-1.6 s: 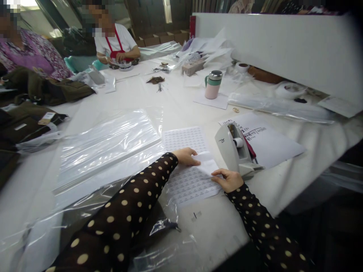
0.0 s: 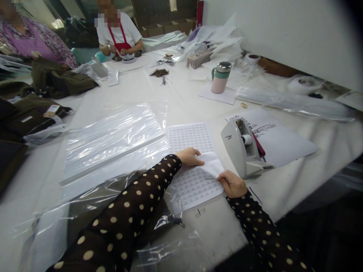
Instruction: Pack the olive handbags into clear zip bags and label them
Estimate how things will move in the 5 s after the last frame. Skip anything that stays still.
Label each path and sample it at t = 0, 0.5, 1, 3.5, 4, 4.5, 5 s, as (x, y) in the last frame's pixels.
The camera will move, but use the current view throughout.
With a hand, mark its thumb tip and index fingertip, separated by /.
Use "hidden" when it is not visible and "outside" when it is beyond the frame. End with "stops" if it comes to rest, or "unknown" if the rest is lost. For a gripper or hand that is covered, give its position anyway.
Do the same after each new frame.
olive handbag: (105, 213) (105, 213) (105, 213) outside hidden hidden (86, 225)
clear zip bag: (111, 225) (111, 225) (111, 225) outside hidden hidden (111, 251)
small label sticker: (220, 178) (225, 183) (95, 235) hidden hidden hidden hidden
left hand: (205, 164)/(201, 159) (198, 149)/(192, 136) outside unknown
right hand: (222, 176)/(218, 181) (227, 185)/(228, 185) (81, 252)/(108, 207) unknown

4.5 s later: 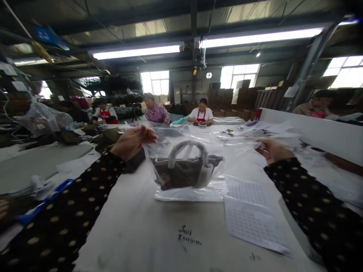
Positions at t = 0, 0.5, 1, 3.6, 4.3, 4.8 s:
olive handbag: (186, 170) (186, 200) (188, 202) (188, 200) (185, 198) (187, 201)
clear zip bag: (190, 160) (192, 225) (191, 226) (196, 223) (189, 217) (194, 227)
left hand: (147, 133)/(155, 138) (154, 260)/(161, 262) (157, 234)/(161, 237) (188, 222)/(184, 207) (185, 228)/(176, 210) outside/(209, 270)

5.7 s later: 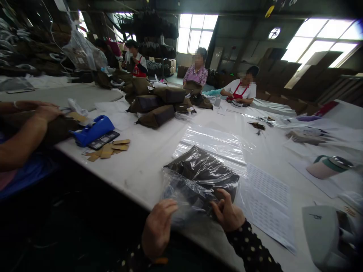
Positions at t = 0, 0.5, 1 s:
olive handbag: (201, 178) (200, 182) (201, 186)
left hand: (172, 212)/(177, 202) (189, 205)/(192, 190) (191, 204)/(193, 190)
right hand: (213, 201)/(216, 190) (201, 184)/(204, 190) (185, 166)/(197, 168)

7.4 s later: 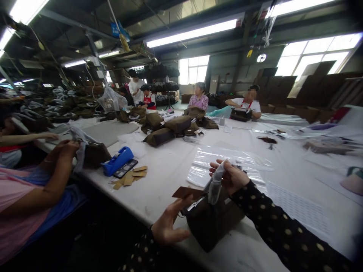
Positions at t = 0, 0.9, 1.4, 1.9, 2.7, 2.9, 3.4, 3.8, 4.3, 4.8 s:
olive handbag: (214, 215) (238, 226) outside (228, 256) (225, 216) (223, 214) (225, 209) stops
left hand: (190, 237)/(193, 197) (172, 196)/(174, 188) (200, 224)/(205, 222) (202, 211)/(200, 203) (217, 211)/(222, 197) (222, 212)/(224, 194) (191, 175)/(192, 173) (207, 176)/(205, 176) (209, 171)/(204, 173) (203, 166)/(207, 167)
right hand: (223, 161)/(217, 161) (237, 173)/(239, 186) unknown

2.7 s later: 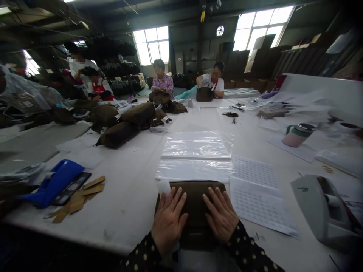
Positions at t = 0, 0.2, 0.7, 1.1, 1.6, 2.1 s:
olive handbag: (194, 212) (194, 207) (196, 201) stops
left hand: (183, 214)/(187, 196) (191, 209)/(190, 189) (148, 181)/(150, 177) (177, 169)/(175, 169) (178, 162)/(174, 166) (169, 161)/(173, 161)
right hand: (210, 212)/(206, 195) (200, 209)/(196, 190) (224, 184)/(222, 168) (206, 179)/(204, 173) (206, 171)/(206, 172) (211, 159)/(210, 163)

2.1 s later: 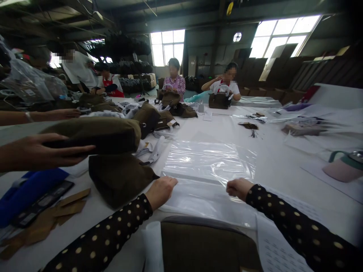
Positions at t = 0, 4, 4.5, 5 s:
olive handbag: (207, 248) hidden outside (217, 241)
clear zip bag: (204, 200) hidden outside outside

